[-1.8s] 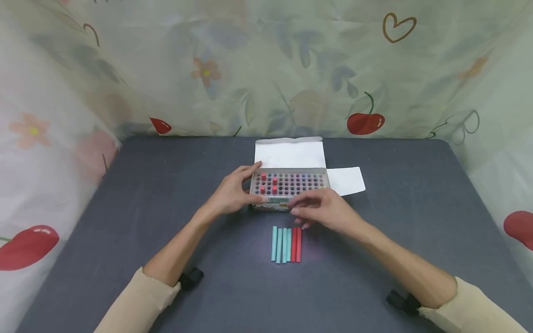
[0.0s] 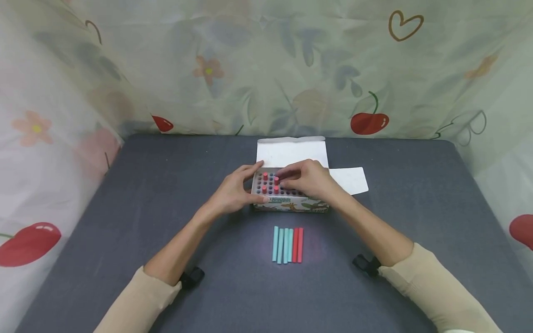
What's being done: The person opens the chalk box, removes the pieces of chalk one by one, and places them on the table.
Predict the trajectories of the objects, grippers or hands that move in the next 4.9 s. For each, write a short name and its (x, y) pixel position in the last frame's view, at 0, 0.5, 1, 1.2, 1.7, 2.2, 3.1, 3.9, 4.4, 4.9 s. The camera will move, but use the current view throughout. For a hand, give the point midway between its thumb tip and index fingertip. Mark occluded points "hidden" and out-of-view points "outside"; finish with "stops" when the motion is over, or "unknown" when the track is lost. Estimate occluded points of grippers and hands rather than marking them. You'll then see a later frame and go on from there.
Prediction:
red chalk stick: (277, 180) (276, 179) (277, 177) (278, 177) (279, 173) (293, 169) (310, 203) (311, 233) (308, 243) (306, 245)
right hand: (278, 180) (275, 180) (276, 178) (277, 175) (279, 167) (292, 165) (308, 190) (308, 216) (305, 226) (305, 228)

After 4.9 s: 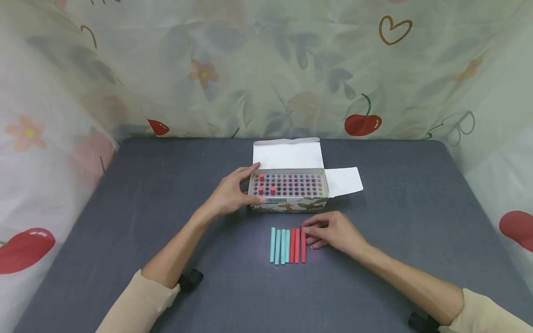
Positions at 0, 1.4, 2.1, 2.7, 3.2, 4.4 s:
right hand: (302, 228) (290, 195) (281, 182) (273, 189) (271, 191) (276, 172)

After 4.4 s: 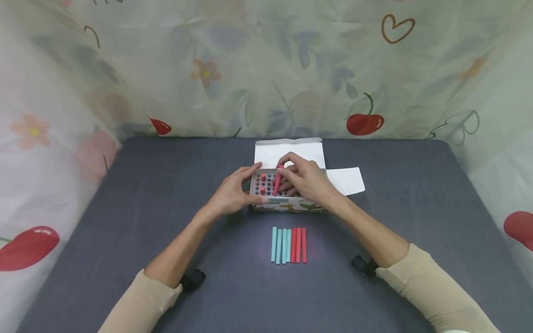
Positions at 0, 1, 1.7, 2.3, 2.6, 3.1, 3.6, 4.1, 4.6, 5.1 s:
red chalk stick: (277, 181) (295, 193) (309, 217) (313, 238) (313, 243) stops
right hand: (277, 171) (291, 180) (303, 201) (309, 221) (309, 225) (308, 226) (309, 225) (304, 219) (295, 203) (284, 185)

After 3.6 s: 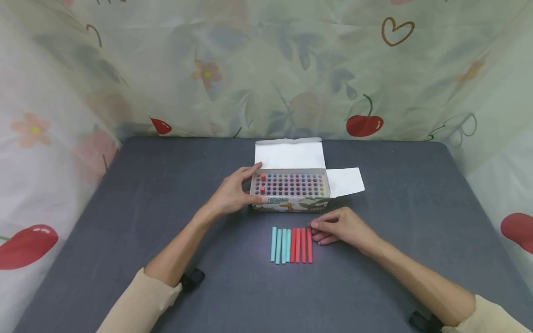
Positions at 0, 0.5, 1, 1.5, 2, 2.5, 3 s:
right hand: (308, 225) (304, 218) (295, 202) (284, 185) (276, 176) (267, 176) (265, 177)

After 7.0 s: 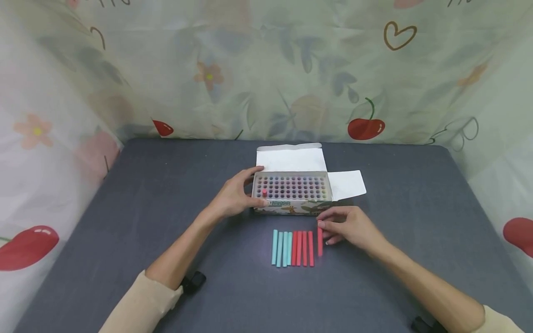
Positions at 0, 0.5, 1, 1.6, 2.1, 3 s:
right hand: (316, 221) (314, 231) (316, 228) (306, 214) (287, 195) (264, 189)

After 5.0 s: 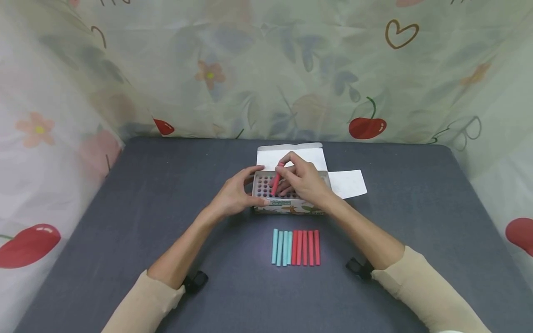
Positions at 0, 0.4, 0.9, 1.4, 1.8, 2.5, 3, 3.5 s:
red chalk stick: (277, 180) (293, 183) (313, 200) (322, 220) (327, 231) (324, 245) stops
right hand: (277, 170) (292, 174) (307, 188) (315, 205) (321, 215) (321, 227) stops

